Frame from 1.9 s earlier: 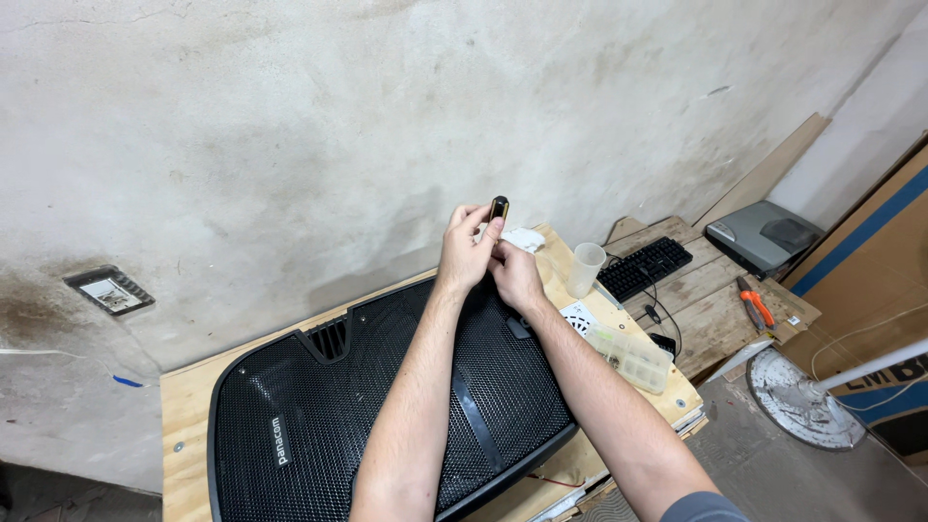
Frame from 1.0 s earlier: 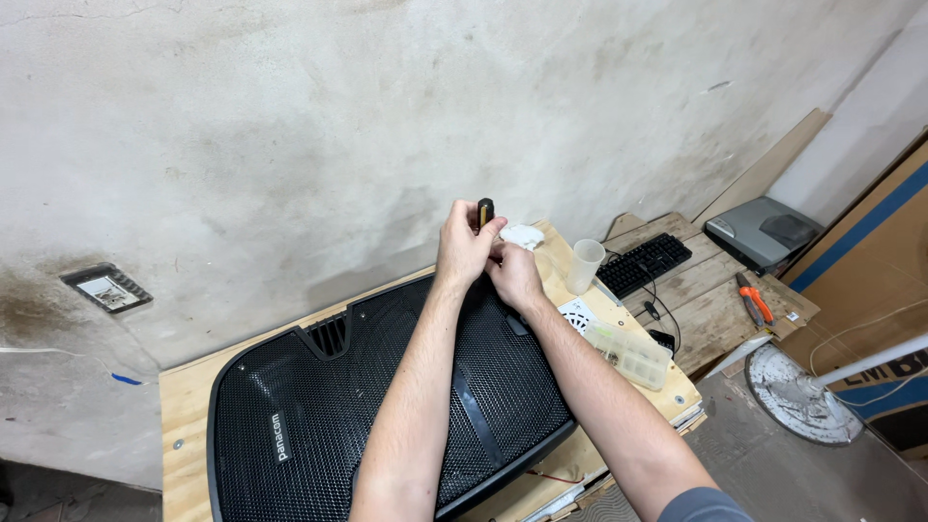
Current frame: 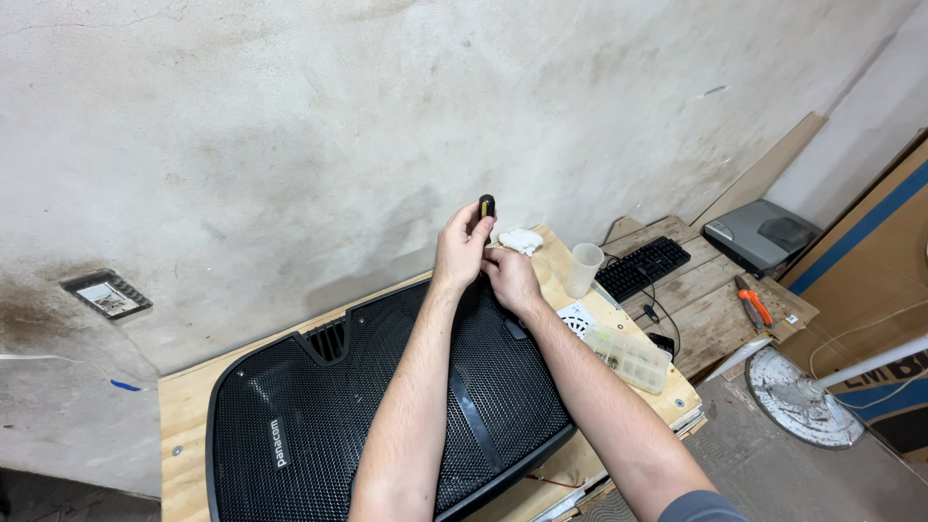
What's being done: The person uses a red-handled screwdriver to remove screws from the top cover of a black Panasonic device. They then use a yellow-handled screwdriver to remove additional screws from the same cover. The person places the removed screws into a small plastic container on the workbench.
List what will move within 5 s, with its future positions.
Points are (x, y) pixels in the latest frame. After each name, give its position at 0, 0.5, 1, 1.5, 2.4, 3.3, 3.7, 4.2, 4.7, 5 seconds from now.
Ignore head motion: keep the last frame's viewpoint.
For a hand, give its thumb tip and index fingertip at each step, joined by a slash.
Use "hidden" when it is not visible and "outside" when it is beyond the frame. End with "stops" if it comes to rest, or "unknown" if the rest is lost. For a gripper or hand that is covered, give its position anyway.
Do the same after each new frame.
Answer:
yellow and black screwdriver: (486, 215) (484, 220) (483, 216) (489, 218) (486, 215) (477, 219) (480, 218) (477, 215) (478, 215) (464, 226)
left hand: (491, 217)/(487, 200) (480, 218)/(477, 193) (497, 223)/(473, 215) (501, 224)/(482, 213) (497, 216)/(482, 196) (491, 221)/(475, 202) (490, 218)/(477, 209) (485, 215)/(480, 209) (479, 219)/(481, 203) (491, 225)/(471, 213)

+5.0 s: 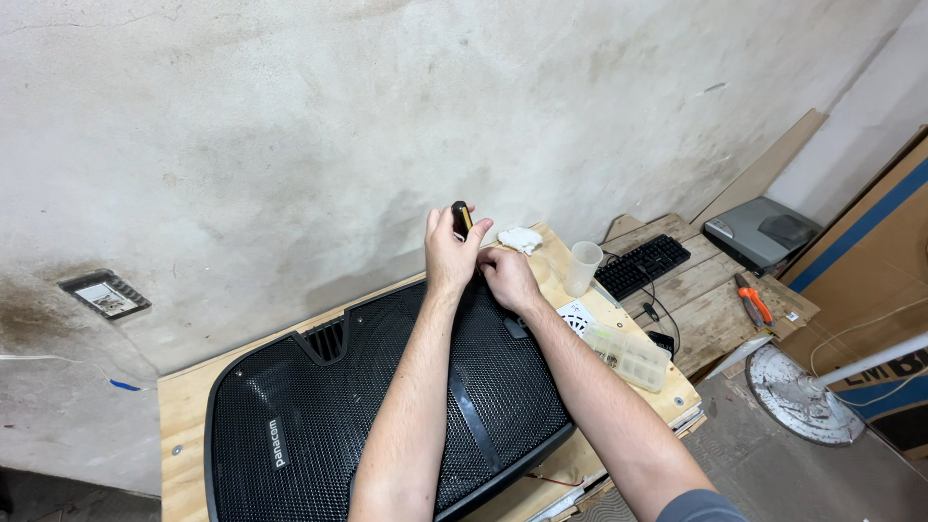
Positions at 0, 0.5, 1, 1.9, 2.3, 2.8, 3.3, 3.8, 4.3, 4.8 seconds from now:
yellow and black screwdriver: (463, 223) (466, 221) (480, 225) (497, 260) (494, 261) (485, 262) (418, 255) (343, 236) (339, 249) (338, 249)
left hand: (489, 222)/(470, 210) (480, 225)/(467, 220) (487, 234)/(477, 229) (501, 271)/(485, 263) (497, 271)/(481, 263) (490, 273)/(478, 265) (419, 279)/(408, 243) (368, 290)/(374, 280) (359, 299)/(365, 291) (361, 299)/(365, 296)
right hand: (479, 264)/(470, 261) (474, 272)/(473, 267) (501, 242)/(493, 242) (603, 377)/(603, 371) (602, 365)/(607, 357) (580, 339)/(578, 329) (421, 257)/(431, 246) (332, 237)/(337, 227) (330, 249)/(332, 236) (328, 251)/(331, 240)

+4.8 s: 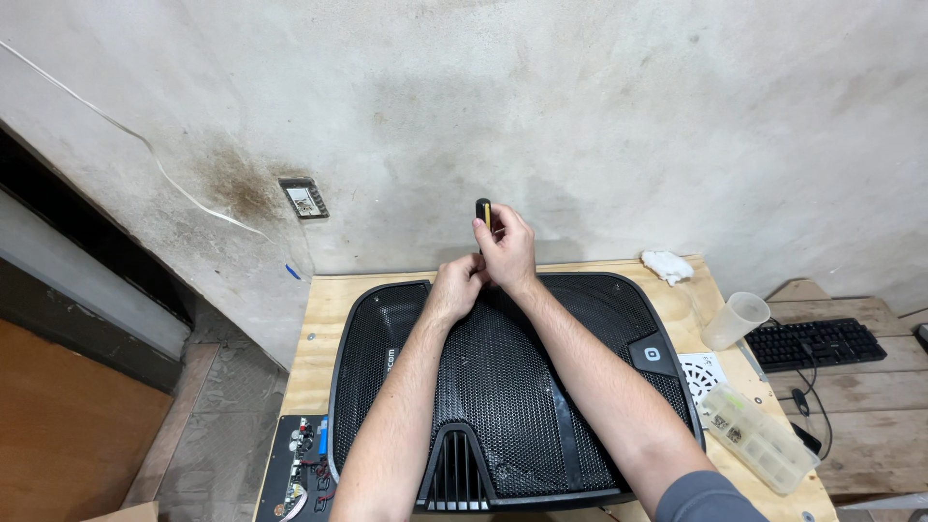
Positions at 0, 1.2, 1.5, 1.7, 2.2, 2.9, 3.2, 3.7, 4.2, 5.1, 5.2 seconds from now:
left hand: (489, 273)/(493, 272) (492, 272)/(495, 269) (487, 272)/(492, 269) (488, 275)/(491, 275) (482, 278)/(489, 275) (485, 275)/(491, 272) (488, 278)/(491, 276) (486, 277)/(491, 276) (486, 271)/(487, 267) (474, 260)/(482, 258) (478, 262)/(481, 256)
right hand: (477, 219)/(482, 210) (475, 203)/(477, 226) (483, 198)/(471, 211) (471, 207)/(467, 227) (476, 206)/(476, 214) (484, 201)/(474, 213) (487, 202)/(477, 221) (485, 199)/(478, 207) (480, 200)/(469, 220) (458, 206)/(450, 212) (447, 209)/(471, 212)

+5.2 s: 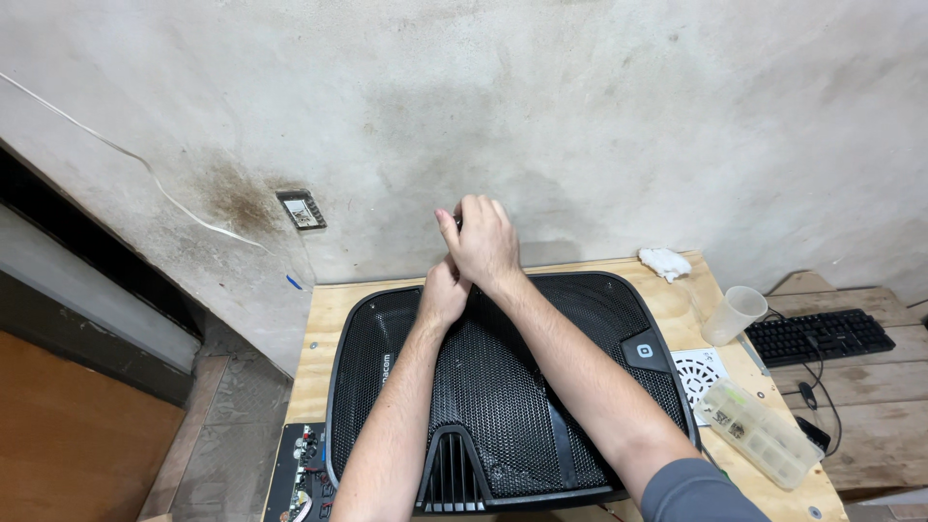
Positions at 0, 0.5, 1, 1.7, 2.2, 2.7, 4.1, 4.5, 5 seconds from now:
yellow and black screwdriver: (458, 225) (461, 229) (475, 232) hidden hidden hidden (466, 230) (464, 237) (464, 273)
right hand: (437, 214)/(461, 216) (444, 230)/(466, 220) (470, 231)/(465, 225) (458, 221)/(440, 223) (475, 204)/(468, 200) (472, 209)/(463, 203) (461, 234)/(477, 223) (457, 239)/(446, 213) (446, 203)/(445, 222)

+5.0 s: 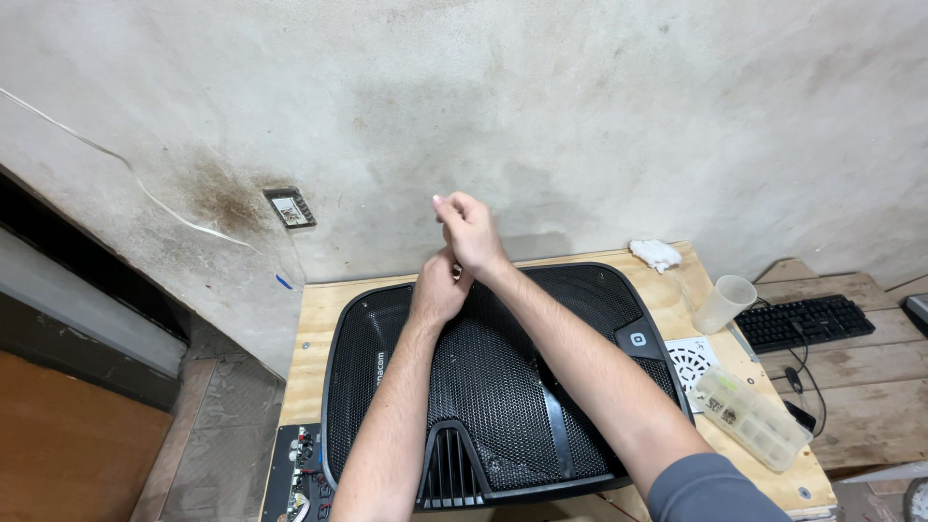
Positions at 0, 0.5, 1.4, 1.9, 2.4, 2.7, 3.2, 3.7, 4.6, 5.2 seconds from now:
yellow and black screwdriver: (457, 267) (462, 258) (450, 234) (464, 255) (469, 247) (472, 243) (453, 262) (452, 259) (461, 237) (459, 239)
right hand: (436, 196)/(435, 216) (444, 228)/(472, 221) (447, 235)/(435, 207) (448, 205)/(438, 211) (448, 187)/(441, 198) (442, 193)/(429, 197) (428, 200)/(431, 229) (454, 247)/(454, 242) (450, 233)/(455, 219) (448, 231)/(447, 213)

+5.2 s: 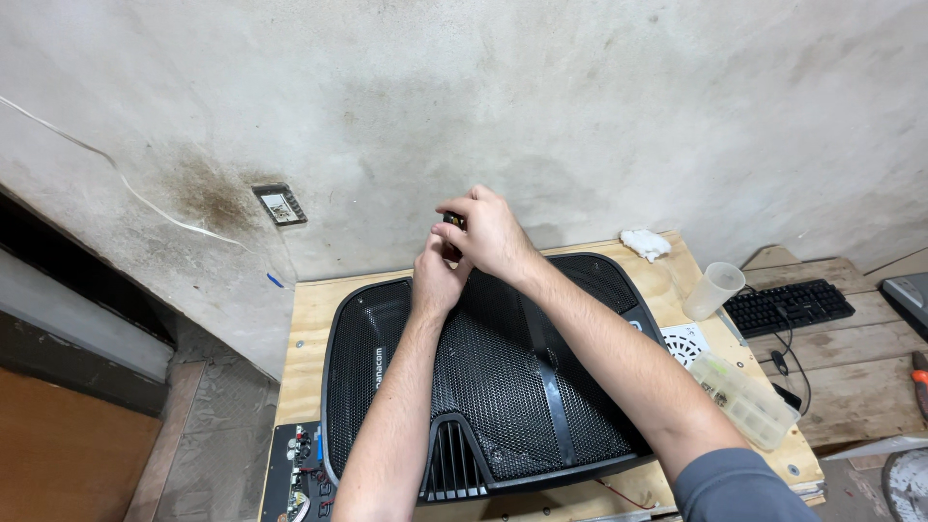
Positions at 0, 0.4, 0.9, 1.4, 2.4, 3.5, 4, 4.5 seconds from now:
yellow and black screwdriver: (452, 232) (460, 225) (443, 237) (415, 245) (499, 297) (495, 292) (453, 266) (363, 251)
left hand: (472, 254)/(455, 249) (464, 250)/(455, 247) (464, 247)/(446, 249) (431, 237)/(426, 236) (511, 298)/(505, 281) (505, 292)/(500, 273) (459, 276)/(456, 250) (386, 253)/(363, 273)
right hand: (442, 225)/(440, 206) (446, 226)/(442, 204) (477, 244)/(469, 230) (464, 268)/(467, 268) (724, 361)/(724, 359) (689, 333)/(688, 329) (478, 294)/(475, 290) (373, 281)/(378, 280)

